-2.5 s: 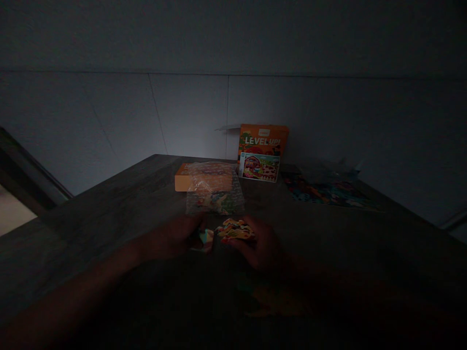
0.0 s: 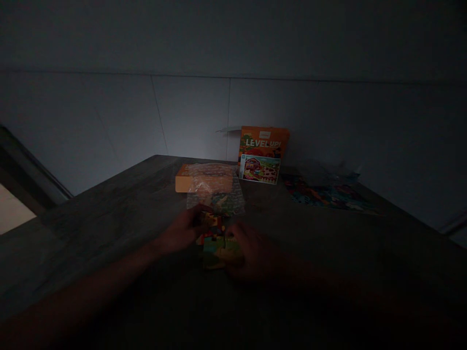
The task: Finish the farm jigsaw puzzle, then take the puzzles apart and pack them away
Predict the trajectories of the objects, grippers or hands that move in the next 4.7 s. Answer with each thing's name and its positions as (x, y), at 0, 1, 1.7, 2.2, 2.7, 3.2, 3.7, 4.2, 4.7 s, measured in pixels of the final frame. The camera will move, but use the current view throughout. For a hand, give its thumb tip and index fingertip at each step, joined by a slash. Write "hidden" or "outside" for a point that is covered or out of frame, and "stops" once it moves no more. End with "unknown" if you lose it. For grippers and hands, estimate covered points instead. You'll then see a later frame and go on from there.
stack of jigsaw pieces: (214, 229) (221, 237) (218, 236) (218, 231) (222, 225) (221, 222) (221, 227) stops
left hand: (213, 224)/(216, 215) (222, 254)/(232, 227) (217, 246)/(229, 224) (221, 248)/(228, 216) (214, 231)/(217, 208) (212, 228)/(218, 211) (215, 243)/(225, 216) (219, 242)/(221, 220) (214, 236)/(214, 222)
right hand: (228, 271)/(225, 238) (225, 246)/(226, 216) (268, 272)/(263, 265) (236, 259)/(233, 240) (240, 235)/(234, 220) (245, 222)/(242, 213) (232, 234)/(232, 216) (226, 239)/(229, 226) (223, 243)/(228, 228)

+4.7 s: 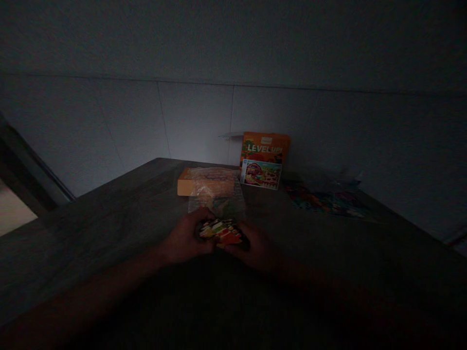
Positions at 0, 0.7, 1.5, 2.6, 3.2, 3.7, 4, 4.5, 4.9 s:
stack of jigsaw pieces: (220, 232) (222, 236) (225, 231) (226, 233) (232, 234) (234, 236) (235, 231) (256, 211) (253, 214)
clear plastic bag with puzzle pieces: (217, 194) (217, 194) (217, 194) (217, 194) (217, 194) (214, 194) (209, 197) (206, 237) (210, 235)
left hand: (216, 241)/(216, 227) (223, 249)/(224, 231) (224, 246)/(228, 216) (228, 242)/(228, 226) (198, 202)/(187, 203) (194, 198)/(191, 200) (191, 199)/(189, 198) (193, 215)/(194, 212) (195, 199)/(193, 199)
right hand: (224, 248)/(229, 232) (226, 248)/(227, 235) (228, 242)/(226, 217) (228, 244)/(229, 225) (244, 242)/(234, 224) (245, 242)/(235, 225) (241, 239)/(238, 222) (253, 212)/(259, 205) (249, 212)/(254, 208)

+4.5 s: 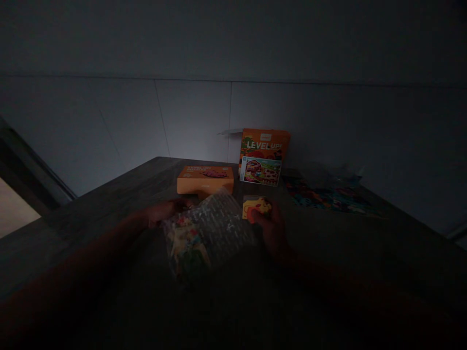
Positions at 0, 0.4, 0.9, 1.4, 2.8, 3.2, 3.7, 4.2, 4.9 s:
stack of jigsaw pieces: (255, 208) (252, 211) (236, 232) (226, 236) (211, 274) (210, 288) (212, 289) (217, 286) hidden
clear plastic bag with puzzle pieces: (206, 234) (209, 232) (210, 247) (212, 259) (206, 264) (204, 267) (206, 266) (209, 264) (205, 248)
left hand: (193, 212)/(194, 210) (194, 197)/(192, 197) (216, 229)/(221, 211) (221, 248)/(229, 212) (212, 223)/(222, 211) (212, 224)/(222, 212) (213, 224)/(222, 211) (212, 224)/(221, 213) (217, 239)/(222, 221)
right hand: (253, 209)/(259, 202) (249, 209)/(254, 205) (236, 231)/(235, 222) (231, 235)/(226, 222) (236, 265)/(219, 265) (232, 276)/(214, 277) (227, 256)/(214, 243) (232, 237)/(226, 233) (253, 219)/(245, 218)

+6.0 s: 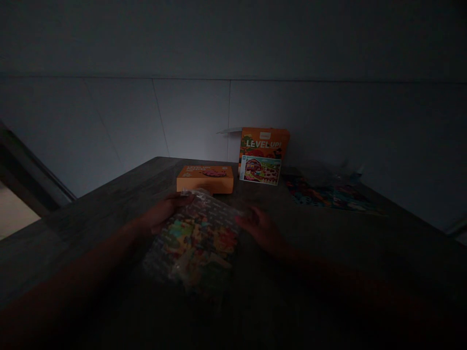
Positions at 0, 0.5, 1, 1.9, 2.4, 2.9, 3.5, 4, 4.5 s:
clear plastic bag with puzzle pieces: (196, 245) (210, 233) (231, 232) (218, 207) (222, 218) (222, 220) (220, 224) (217, 234) (220, 228)
left hand: (197, 200)/(200, 200) (200, 196)/(207, 197) (222, 237)/(228, 222) unknown
right hand: (237, 217)/(242, 210) (242, 214)/(241, 218) (246, 218)/(245, 214) (248, 217)/(250, 209) (244, 214)/(243, 220) (236, 228)/(239, 209) (241, 222)/(238, 224) (243, 228)/(231, 222) (243, 221)/(235, 219)

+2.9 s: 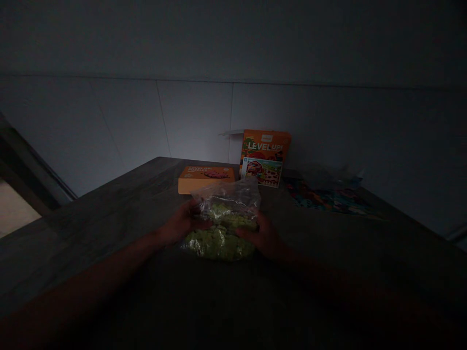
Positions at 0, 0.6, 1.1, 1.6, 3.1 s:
clear plastic bag with puzzle pieces: (223, 222) (221, 225) (218, 235) (221, 230) (222, 226)
left hand: (216, 225)/(217, 206) (211, 217)/(211, 216) (208, 217)/(208, 219) (206, 213)/(208, 211) (210, 211)/(215, 215)
right hand: (237, 230)/(240, 211) (242, 224)/(238, 226) (243, 230)/(232, 224) (244, 223)/(236, 220) (251, 210)/(240, 222)

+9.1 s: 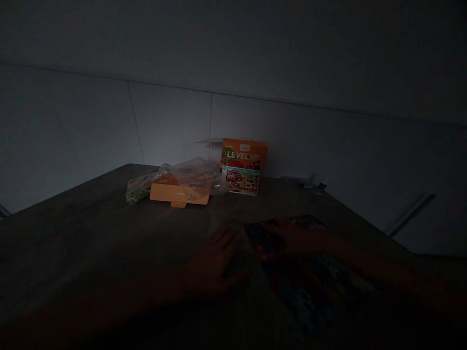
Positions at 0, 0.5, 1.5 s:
assembled dark blue jigsaw puzzle: (310, 267) (298, 273) (229, 297)
left hand: (245, 279)/(243, 239) (237, 266)/(234, 234) (181, 251)/(176, 238)
right hand: (270, 258)/(260, 223) (268, 248)/(268, 223) (201, 246)/(205, 233)

